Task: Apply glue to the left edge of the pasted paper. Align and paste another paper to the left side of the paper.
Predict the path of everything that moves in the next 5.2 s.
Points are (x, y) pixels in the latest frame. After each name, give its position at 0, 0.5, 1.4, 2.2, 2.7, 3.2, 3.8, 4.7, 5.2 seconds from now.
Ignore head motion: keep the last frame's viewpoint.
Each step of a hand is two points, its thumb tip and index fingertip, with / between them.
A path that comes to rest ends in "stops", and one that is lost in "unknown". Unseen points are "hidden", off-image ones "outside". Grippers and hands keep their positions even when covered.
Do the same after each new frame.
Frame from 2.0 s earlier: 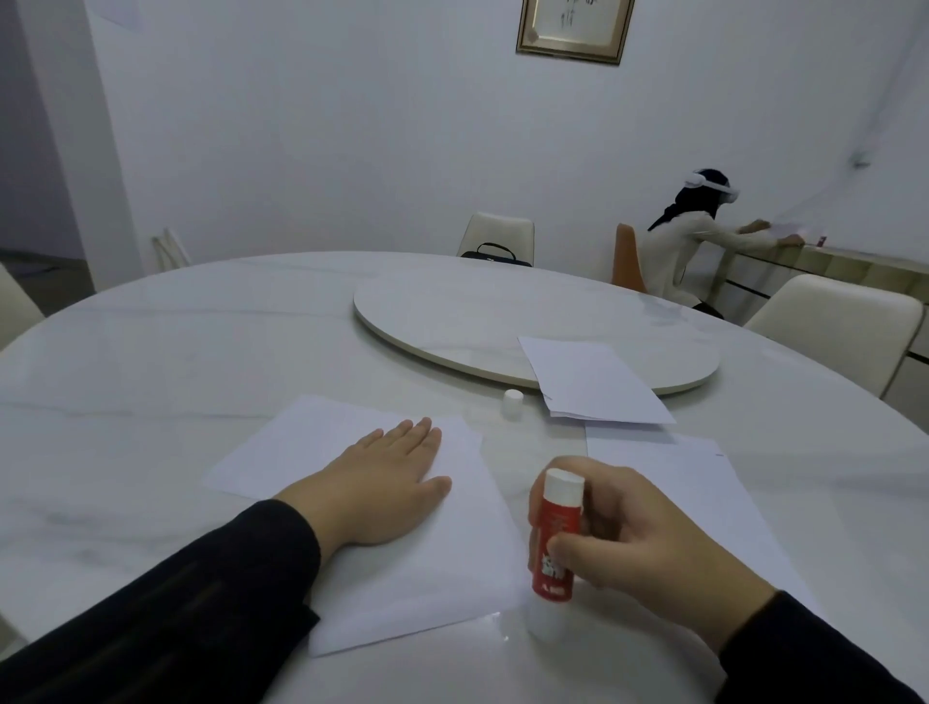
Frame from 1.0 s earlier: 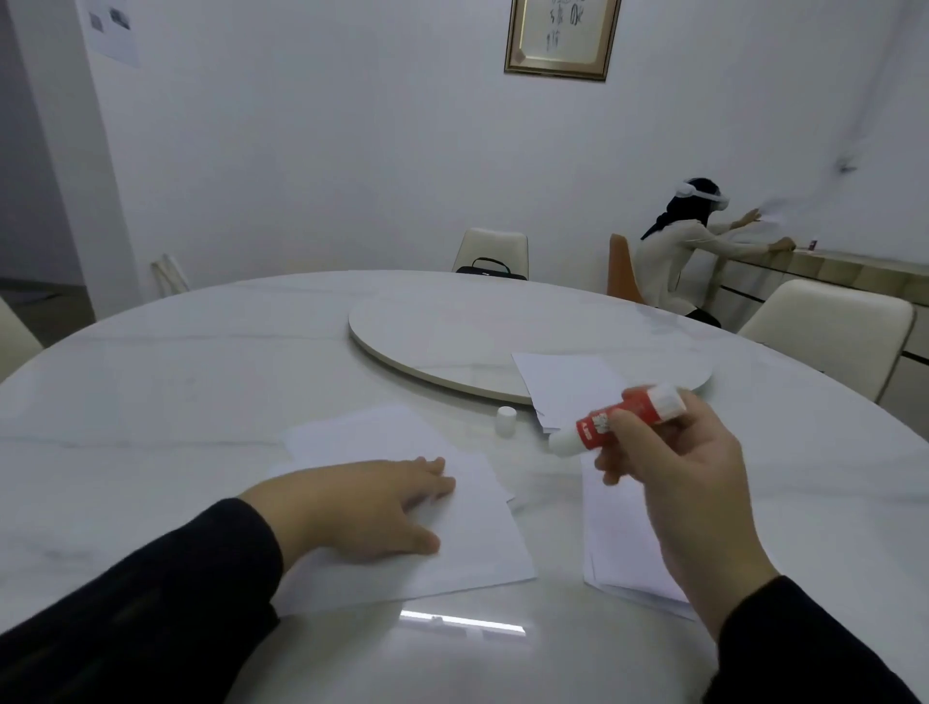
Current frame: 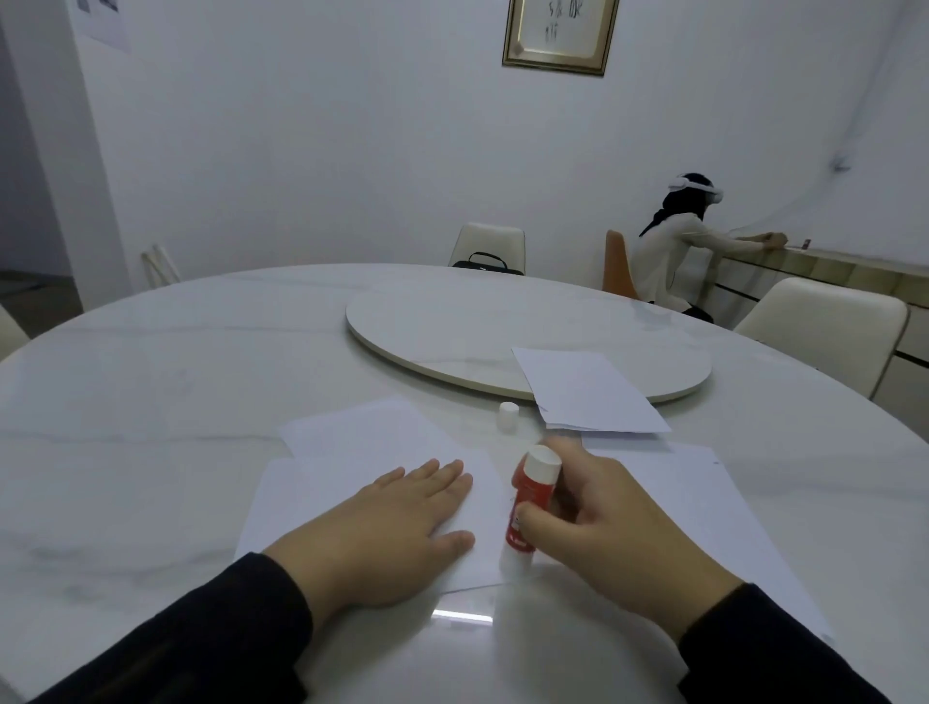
red and white glue stick: (530, 508) (579, 339) (483, 386) stops
white paper sheet: (704, 515) (704, 515) (704, 515) (689, 520) (729, 499) (514, 420) (421, 471) (407, 506) (410, 510)
left hand: (475, 524)/(483, 458) (475, 522)/(487, 457) (472, 522)/(487, 455) (492, 516)/(505, 465) (456, 461)/(468, 430) (330, 331)/(400, 371) (303, 484)/(277, 507) (279, 528)/(244, 540) (282, 538)/(245, 551)
right hand: (518, 507)/(523, 497) (595, 330)/(593, 332) (467, 399)/(482, 387) (698, 569)/(748, 625) (761, 493)/(782, 520) (627, 355)/(633, 367) (515, 460)/(517, 443) (494, 493)/(504, 476) (496, 495)/(511, 482)

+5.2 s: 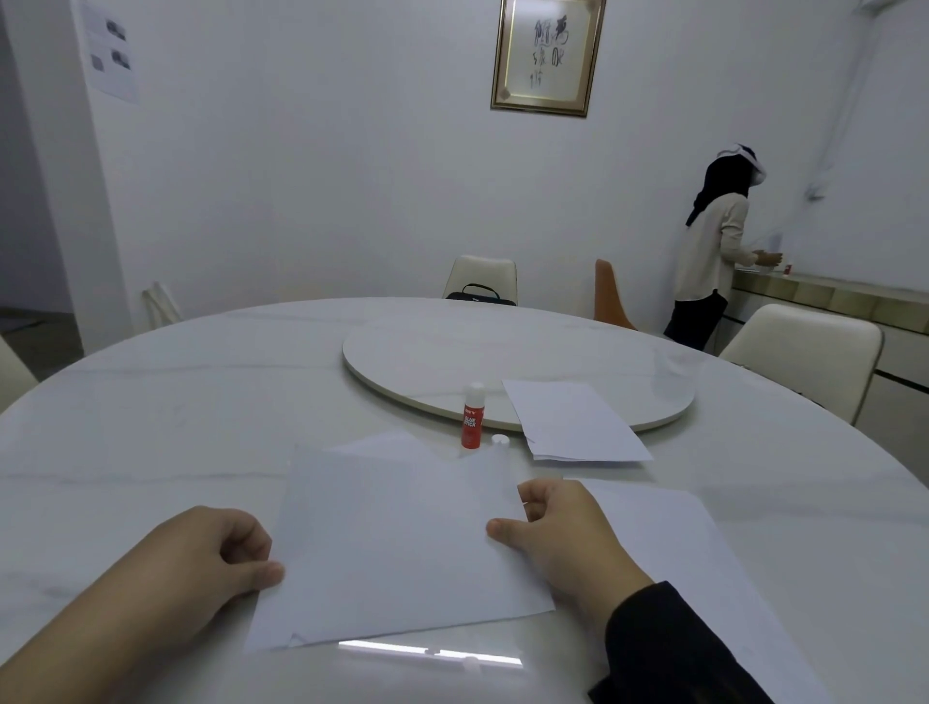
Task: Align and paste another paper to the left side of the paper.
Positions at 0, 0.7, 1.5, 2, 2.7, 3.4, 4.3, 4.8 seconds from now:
white paper sheet: (402, 543) (402, 544) (395, 554) (398, 556) (405, 559) (423, 557) (538, 441) (576, 396)
left hand: (280, 573)/(245, 587) (283, 576)/(254, 586) (385, 625)/(391, 487) (380, 633)/(392, 500) (357, 641)/(377, 511) (357, 644)/(378, 506) (296, 544)/(327, 451) (332, 535)/(379, 511)
right hand: (484, 526)/(498, 514) (487, 530)/(495, 513) (405, 610)/(406, 478) (425, 610)/(438, 482) (452, 629)/(485, 498) (467, 540)/(475, 504) (613, 390)/(606, 388) (650, 427)/(657, 427)

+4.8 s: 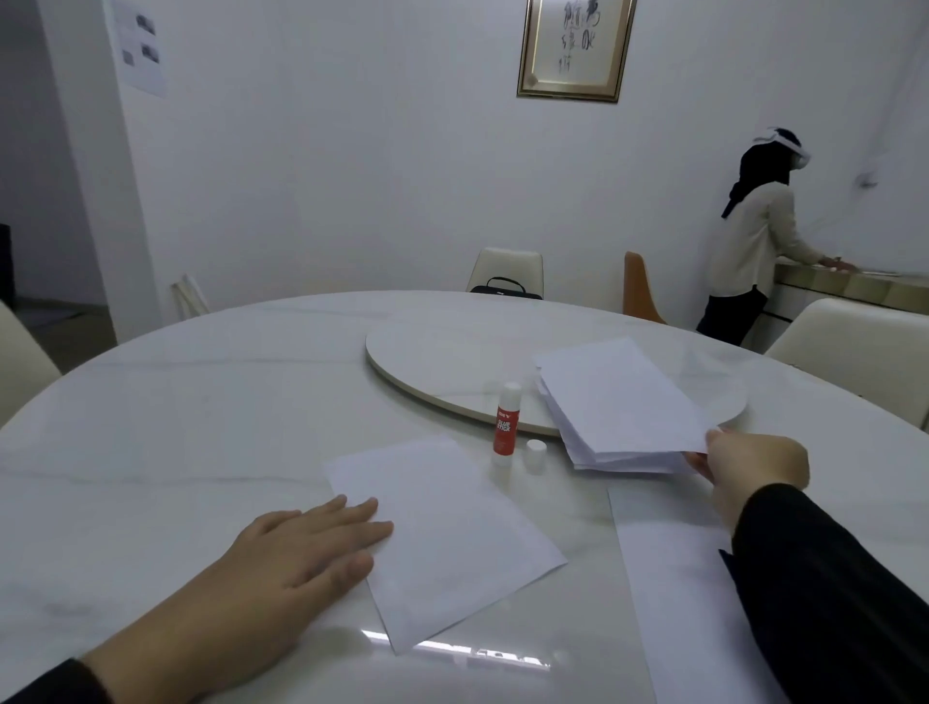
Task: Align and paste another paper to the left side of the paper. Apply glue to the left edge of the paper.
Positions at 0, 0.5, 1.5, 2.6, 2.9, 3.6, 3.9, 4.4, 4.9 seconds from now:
red and white glue stick: (507, 425) (507, 425) (507, 425) (504, 408) (488, 420) (485, 426) (492, 457) (544, 568) (623, 478)
white paper sheet: (443, 530) (443, 530) (443, 530) (460, 547) (461, 557) (461, 557) (461, 557) (461, 557) (467, 536)
white paper sheet: (621, 399) (620, 419) (602, 421) hidden hidden hidden hidden hidden hidden
left hand: (357, 559)/(409, 528) (363, 564)/(411, 532) (374, 569)/(407, 525) (462, 503)/(460, 448) (461, 514)/(463, 461) (461, 514)/(465, 463) (461, 516)/(463, 463) (460, 517)/(462, 468) (459, 553)/(475, 507)
right hand: (708, 436)/(718, 437) (705, 457)/(701, 463) (627, 375)/(650, 386) (491, 396)/(500, 400) (480, 412)/(487, 417) (477, 423)/(484, 425) (480, 451)/(495, 454) (536, 561)/(531, 556) (619, 463)/(610, 460)

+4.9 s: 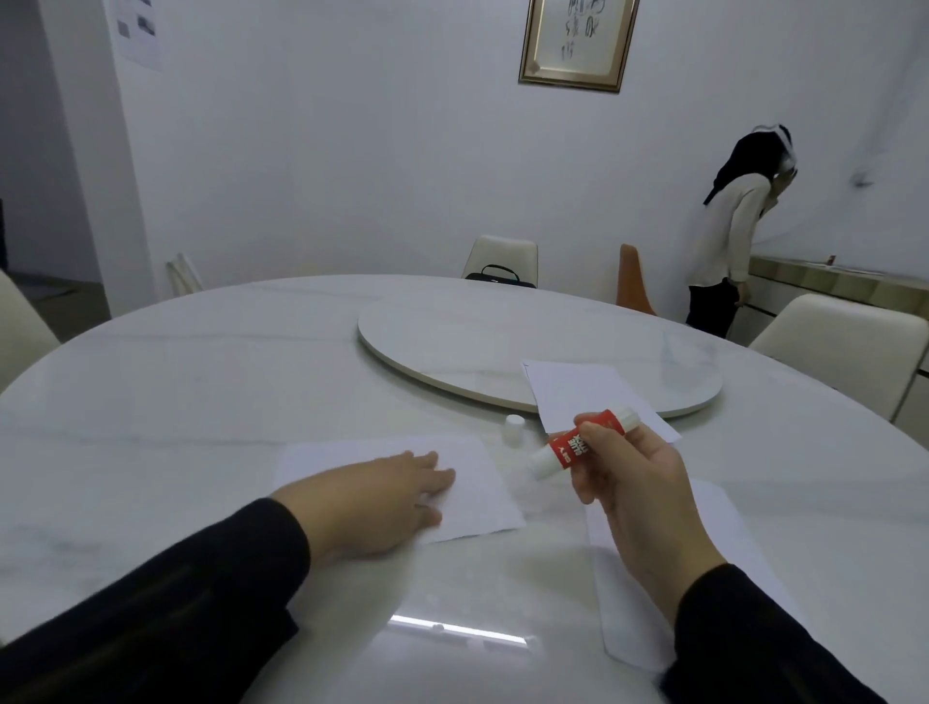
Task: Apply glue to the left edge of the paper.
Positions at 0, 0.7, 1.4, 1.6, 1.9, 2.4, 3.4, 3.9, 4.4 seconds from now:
red and white glue stick: (584, 441) (499, 420) (515, 498) (581, 440) (580, 443) (549, 427) (488, 472) (608, 487) (606, 460)
white paper sheet: (443, 496) (327, 479) (327, 479) (408, 550) (443, 538) (426, 553) (417, 558) (404, 545) (399, 544)
left hand: (435, 511)/(453, 473) (466, 485)/(468, 441) (466, 486)/(467, 442) (468, 516)/(503, 474) (458, 497)/(438, 442) (446, 504)/(434, 445) (443, 501)/(438, 446) (431, 511)/(447, 456) (431, 496)/(458, 454)
right hand: (582, 429)/(573, 426) (493, 414)/(499, 412) (503, 490)/(514, 489) (582, 428)/(583, 427) (584, 424)/(583, 423) (540, 421)/(546, 416) (477, 468)/(472, 455) (606, 490)/(589, 467) (603, 449)/(600, 439)

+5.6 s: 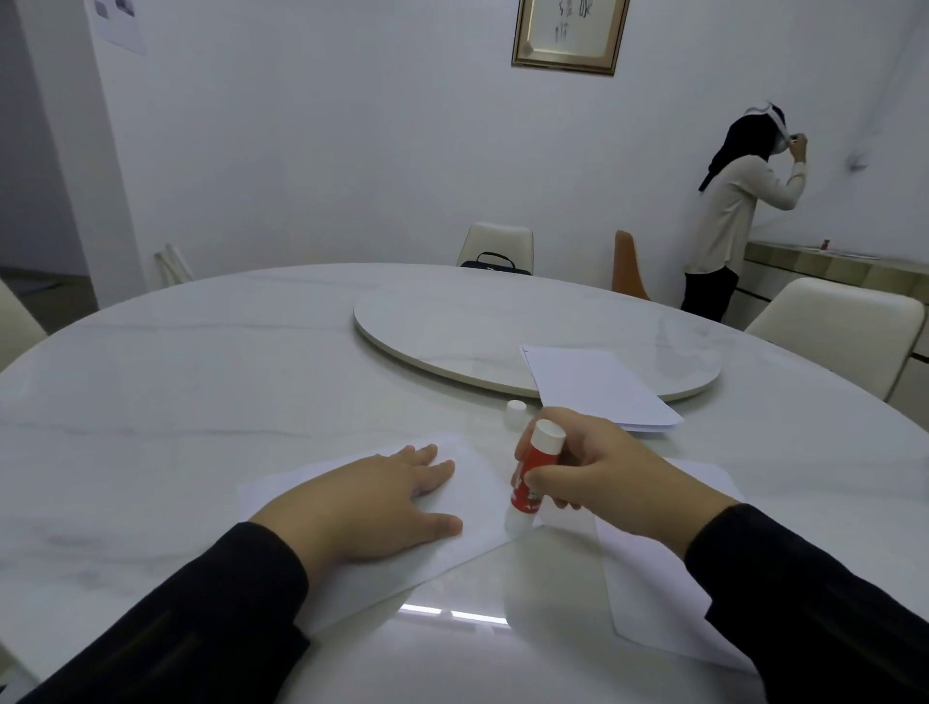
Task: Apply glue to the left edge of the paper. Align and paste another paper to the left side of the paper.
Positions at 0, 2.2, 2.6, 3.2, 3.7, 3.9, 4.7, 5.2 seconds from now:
red and white glue stick: (534, 476) (493, 383) stops
white paper sheet: (653, 581) hidden (459, 439) (436, 487) (428, 492) (429, 493) (427, 494) (427, 505)

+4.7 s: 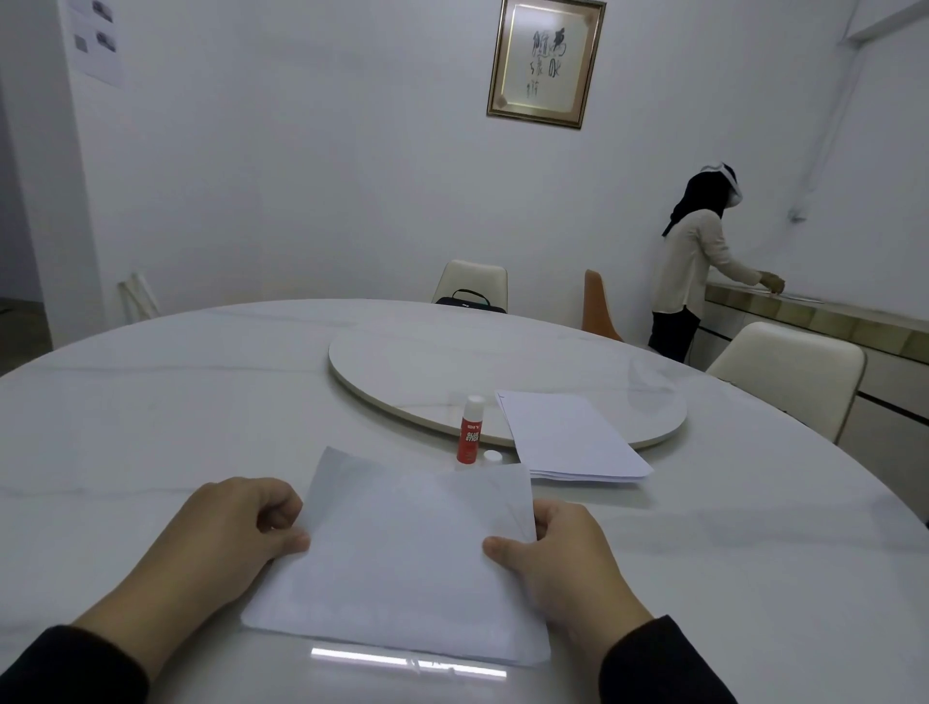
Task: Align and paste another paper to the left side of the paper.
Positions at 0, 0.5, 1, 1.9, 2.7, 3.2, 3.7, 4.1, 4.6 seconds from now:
white paper sheet: (402, 557) (402, 568) (398, 591) (435, 573) (437, 578) (409, 580) (467, 609) (470, 646) (470, 646)
stack of white papers: (570, 437) (570, 437) (570, 437) (570, 437) (570, 437) (567, 437) (651, 454) (601, 352) (503, 542)
left hand: (307, 538)/(281, 542) (311, 526)/(311, 480) (391, 523)/(396, 440) (416, 617)/(425, 505) (370, 623)/(387, 510) (338, 486)/(358, 460) (395, 538)/(420, 527) (393, 445)/(449, 487) (381, 516)/(378, 495)
right hand: (483, 542)/(496, 531) (481, 548)/(505, 534) (396, 576)/(425, 446) (434, 639)/(459, 502) (553, 682)/(539, 523) (571, 454)/(582, 457) (695, 488)/(699, 469) (637, 343)/(625, 312) (594, 526)/(572, 522)

